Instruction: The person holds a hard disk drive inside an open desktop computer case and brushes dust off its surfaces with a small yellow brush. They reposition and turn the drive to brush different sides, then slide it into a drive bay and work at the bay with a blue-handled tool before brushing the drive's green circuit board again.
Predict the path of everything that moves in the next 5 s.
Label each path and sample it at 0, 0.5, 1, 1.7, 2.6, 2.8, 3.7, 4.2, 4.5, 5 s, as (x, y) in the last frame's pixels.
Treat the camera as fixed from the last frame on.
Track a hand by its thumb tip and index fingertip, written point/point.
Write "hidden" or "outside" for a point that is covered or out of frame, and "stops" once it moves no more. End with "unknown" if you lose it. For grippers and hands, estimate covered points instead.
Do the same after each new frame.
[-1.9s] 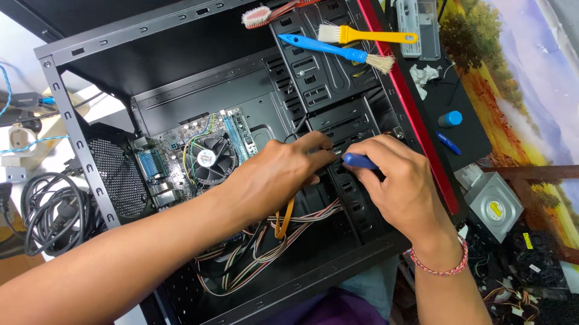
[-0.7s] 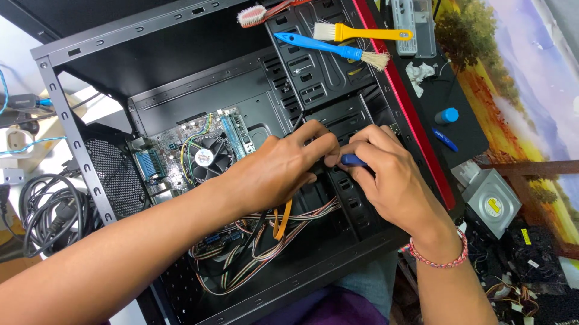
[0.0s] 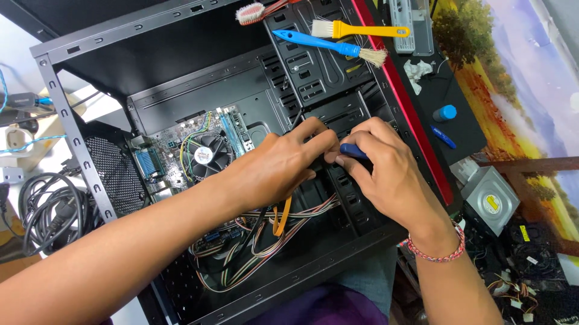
blue-handled screwdriver: (351, 151) (348, 157) (351, 161) (345, 164) (355, 156) (356, 159) (346, 157) (371, 139) (361, 158) (343, 161)
left hand: (310, 177)/(331, 144) (311, 176)/(330, 144) (312, 177)/(330, 145) (314, 176)/(332, 141) (314, 174)/(331, 148) (314, 176)/(330, 146) (316, 172)/(331, 145) (317, 172)/(321, 148) (318, 181)/(298, 155) (309, 178)/(295, 165)
right hand: (340, 162)/(346, 147) (347, 163)/(346, 151) (345, 167)/(346, 153) (350, 161)/(349, 149) (355, 162)/(350, 147) (358, 152)/(353, 139) (355, 164)/(351, 145) (359, 137)/(360, 125) (353, 162)/(352, 145) (351, 171)/(340, 155)

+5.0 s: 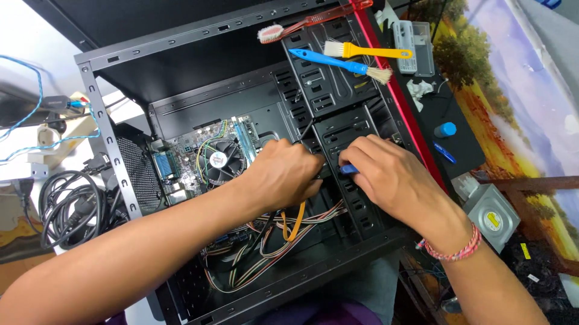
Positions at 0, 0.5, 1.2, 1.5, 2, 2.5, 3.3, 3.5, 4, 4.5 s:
blue-handled screwdriver: (348, 169) (345, 173) (386, 142) (358, 167) (358, 184) (388, 150) (371, 159) stops
left hand: (317, 185)/(303, 172) (315, 187)/(301, 177) (317, 186)/(303, 174) (318, 186)/(306, 171) (318, 187)/(306, 174) (320, 190)/(305, 171) (324, 180)/(335, 130) (324, 183)/(338, 152) (323, 183)/(336, 154) (328, 183)/(335, 158)
right hand: (356, 178)/(346, 162) (358, 175)/(348, 163) (368, 141)/(379, 138) (353, 176)/(348, 161) (357, 182)/(344, 167) (378, 146)/(368, 137) (360, 158)/(365, 154) (358, 162)/(363, 154) stops

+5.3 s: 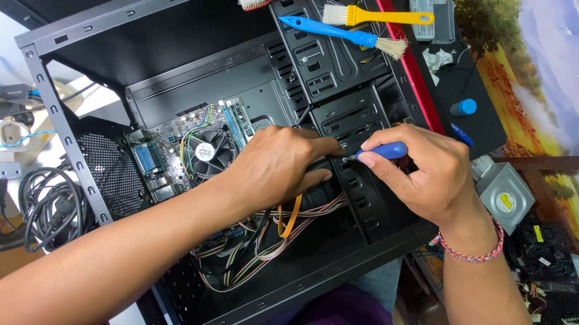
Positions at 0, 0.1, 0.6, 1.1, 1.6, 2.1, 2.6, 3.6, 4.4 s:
blue-handled screwdriver: (381, 152) (381, 154) (367, 157) (371, 153) (365, 151) (368, 151) (366, 152) (356, 155) (366, 156)
left hand: (326, 178)/(335, 152) (326, 179)/(334, 153) (331, 178)/(339, 151) (330, 179)/(337, 152) (329, 180)/(335, 154) (330, 179)/(339, 153) (329, 179)/(337, 154) (330, 179)/(339, 153) (328, 179)/(343, 135)
right hand: (363, 156)/(375, 145) (363, 157)/(373, 145) (349, 165)/(365, 143) (354, 158)/(371, 126) (353, 152)/(356, 123) (356, 150)/(359, 119) (360, 152)/(362, 121) (361, 158)/(371, 137) (365, 153)/(370, 139)

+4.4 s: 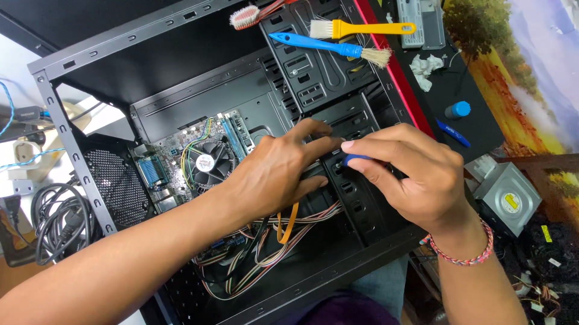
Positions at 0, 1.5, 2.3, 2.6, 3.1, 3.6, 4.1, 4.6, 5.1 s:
left hand: (321, 183)/(334, 140) (316, 186)/(336, 151) (316, 187)/(336, 152) (316, 187)/(336, 152) (317, 186)/(338, 150) (320, 185)/(335, 150) (323, 185)/(313, 159) (316, 181)/(292, 184) (314, 181)/(292, 183)
right hand: (353, 156)/(355, 142) (349, 157)/(362, 140) (353, 156)/(351, 134) (350, 158)/(358, 135) (351, 157)/(355, 138) (351, 161)/(355, 131) (359, 152)/(352, 129) (348, 161)/(351, 139) (348, 161)/(352, 142)

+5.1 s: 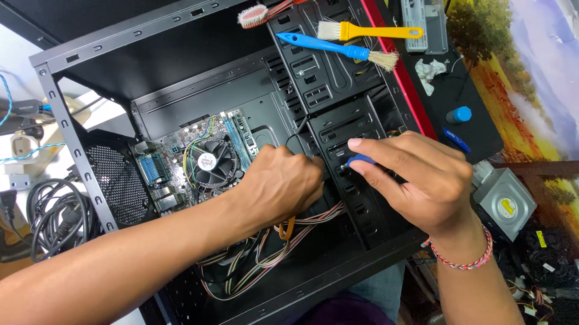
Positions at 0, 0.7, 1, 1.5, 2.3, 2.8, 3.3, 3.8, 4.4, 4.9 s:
right hand: (355, 160)/(360, 142) (354, 158)/(354, 138) (354, 160)/(361, 133) (363, 157)/(356, 133) (371, 155)/(362, 135) (353, 157)/(369, 140) (365, 152)/(371, 138) (357, 159)/(376, 144) (368, 153)/(368, 134) (361, 156)/(370, 137)

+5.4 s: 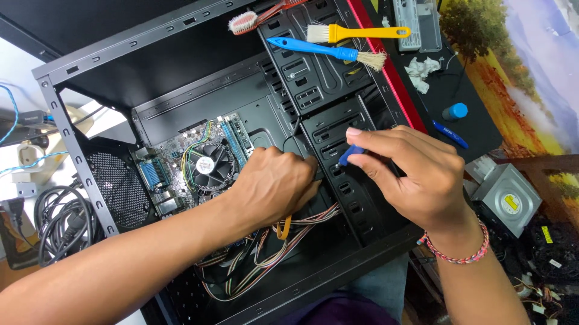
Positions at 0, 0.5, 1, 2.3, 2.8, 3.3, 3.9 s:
blue-handled screwdriver: (350, 154) (363, 145) (363, 144) (365, 148) (359, 152) (356, 156) (352, 161)
left hand: (315, 184)/(293, 179) (321, 182)/(296, 175) (320, 180)/(293, 176) (316, 190)/(301, 161) (314, 184)/(288, 178) (314, 181)/(288, 181) (315, 181)/(292, 179)
right hand: (347, 155)/(358, 137) (366, 141)/(379, 123) (365, 139)/(379, 121) (363, 144)/(379, 127) (356, 150)/(367, 132) (354, 154)/(365, 139) (350, 161)/(360, 145)

